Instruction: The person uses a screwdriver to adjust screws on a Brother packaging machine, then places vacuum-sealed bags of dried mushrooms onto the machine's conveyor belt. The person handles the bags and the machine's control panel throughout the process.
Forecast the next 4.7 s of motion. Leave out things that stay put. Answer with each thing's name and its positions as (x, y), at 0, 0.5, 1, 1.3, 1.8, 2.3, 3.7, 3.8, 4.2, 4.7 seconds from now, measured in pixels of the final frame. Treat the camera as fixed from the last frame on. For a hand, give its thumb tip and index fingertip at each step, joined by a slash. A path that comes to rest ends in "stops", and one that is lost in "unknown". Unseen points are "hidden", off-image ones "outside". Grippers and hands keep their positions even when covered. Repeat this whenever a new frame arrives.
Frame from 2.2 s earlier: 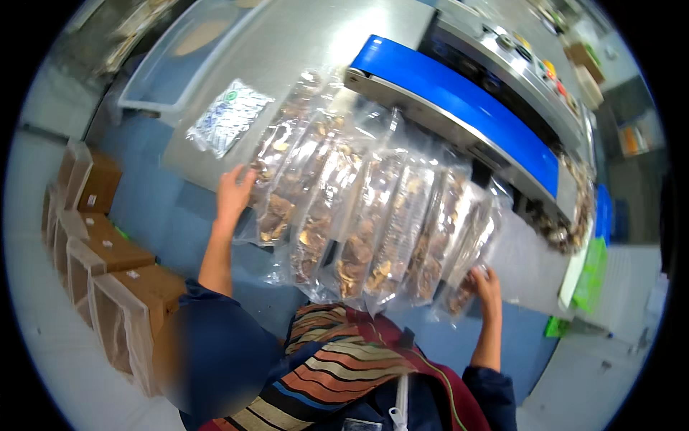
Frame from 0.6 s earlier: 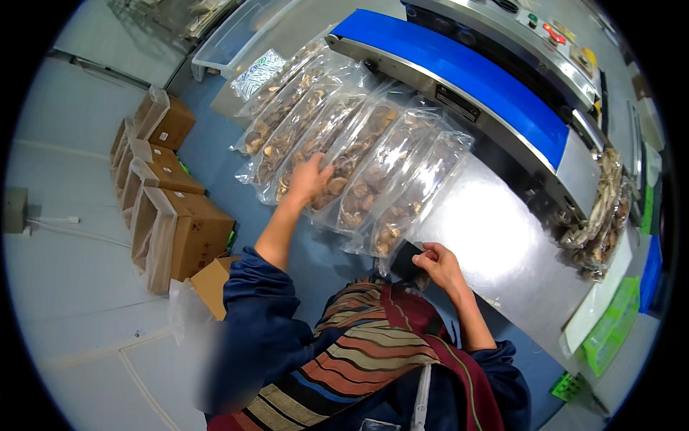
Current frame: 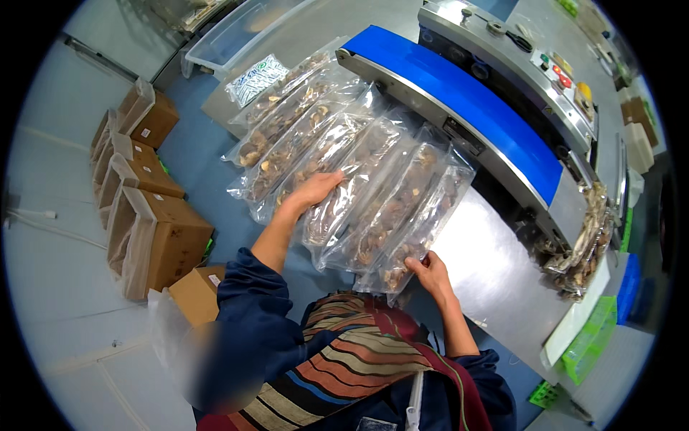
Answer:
clear bag of dried mushrooms: (428, 224) (427, 226) (419, 228) (417, 227) (418, 229) (425, 225) (425, 236) (429, 239) stops
clear bag of dried mushrooms: (396, 205) (396, 205) (395, 201) (390, 201) (392, 199) (398, 188) stops
left hand: (346, 177)/(340, 181) (343, 179)/(338, 178) (377, 203)/(385, 185) (374, 197)/(383, 181) (373, 200)/(383, 183) (418, 251)/(424, 216) (459, 157)/(461, 165) (465, 160)/(466, 166) (460, 171)/(459, 179) (463, 162)/(466, 171)
right hand: (407, 260)/(419, 261) (405, 257)/(420, 250) (402, 253)/(409, 256) (403, 250)/(412, 256) (401, 254)/(419, 252) (476, 196)/(467, 204) (494, 198)/(489, 202) (494, 200)/(490, 203) (489, 200)/(487, 200) (496, 193)/(491, 194)

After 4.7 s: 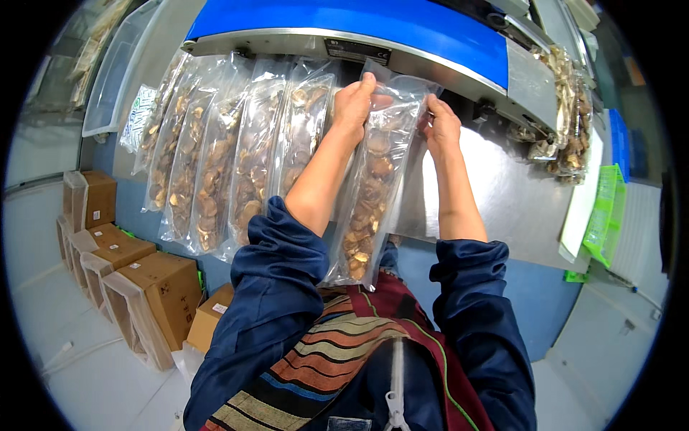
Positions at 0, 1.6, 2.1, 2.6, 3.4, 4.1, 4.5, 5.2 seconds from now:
clear bag of dried mushrooms: (375, 183) (342, 185) (338, 180) stops
empty clear plastic bag: (582, 199) (582, 199) (589, 194) (582, 185) (494, 217) (504, 222) (514, 229) (493, 222)
wrapped tray of brown mushrooms: hidden (576, 133) (576, 133) (576, 133) (576, 133) (572, 122) (564, 121) (567, 284)
left hand: (370, 80)/(380, 89) (350, 188)/(356, 153) (432, 184)/(429, 161) (559, 279)/(556, 255) (511, 281)/(518, 268) (489, 271)/(488, 264) (499, 290)/(496, 286) (516, 245)/(498, 258)
right hand: (430, 97)/(425, 100) (551, 241)/(547, 241) (582, 234)/(577, 235) (562, 259)/(566, 262) (477, 201)/(489, 177) (569, 119)/(590, 115) (568, 105)/(575, 105) (583, 291)/(574, 267)

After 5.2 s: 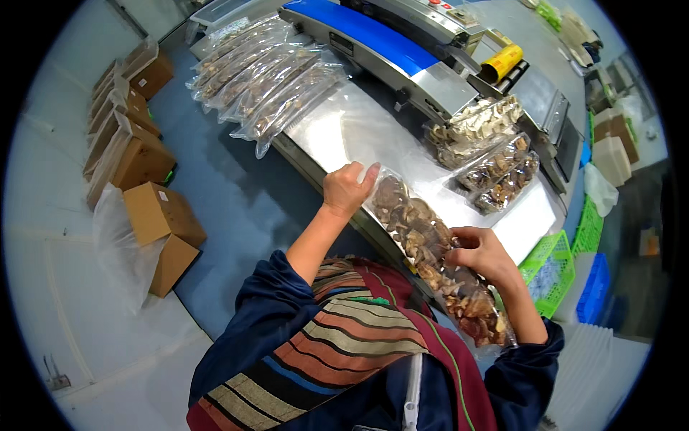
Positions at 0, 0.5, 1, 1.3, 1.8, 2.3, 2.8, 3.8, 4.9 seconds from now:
empty clear plastic bag: (364, 145) (360, 131) (360, 136) (352, 128) (348, 124) (357, 122) (360, 123) (361, 129) (366, 147)
wrapped tray of brown mushrooms: (436, 259) (404, 238) (391, 243) (397, 243) (390, 239) (387, 231) (367, 228) (369, 230) (363, 218)
left hand: (376, 169)/(358, 179) (358, 157)/(355, 165) (345, 165)/(346, 162) (351, 163)/(351, 160) (351, 149)/(347, 149) (350, 163)/(351, 158) (354, 153)/(353, 152) (354, 178)/(359, 173) (355, 179)/(353, 179)
right hand: (451, 255)/(449, 238) (393, 223)/(418, 215) (372, 202)/(390, 212) (387, 173)/(374, 180) (376, 170)/(372, 177) (382, 163)/(379, 171) (385, 159)/(389, 167) (376, 159)/(379, 157) (371, 195)/(379, 181)

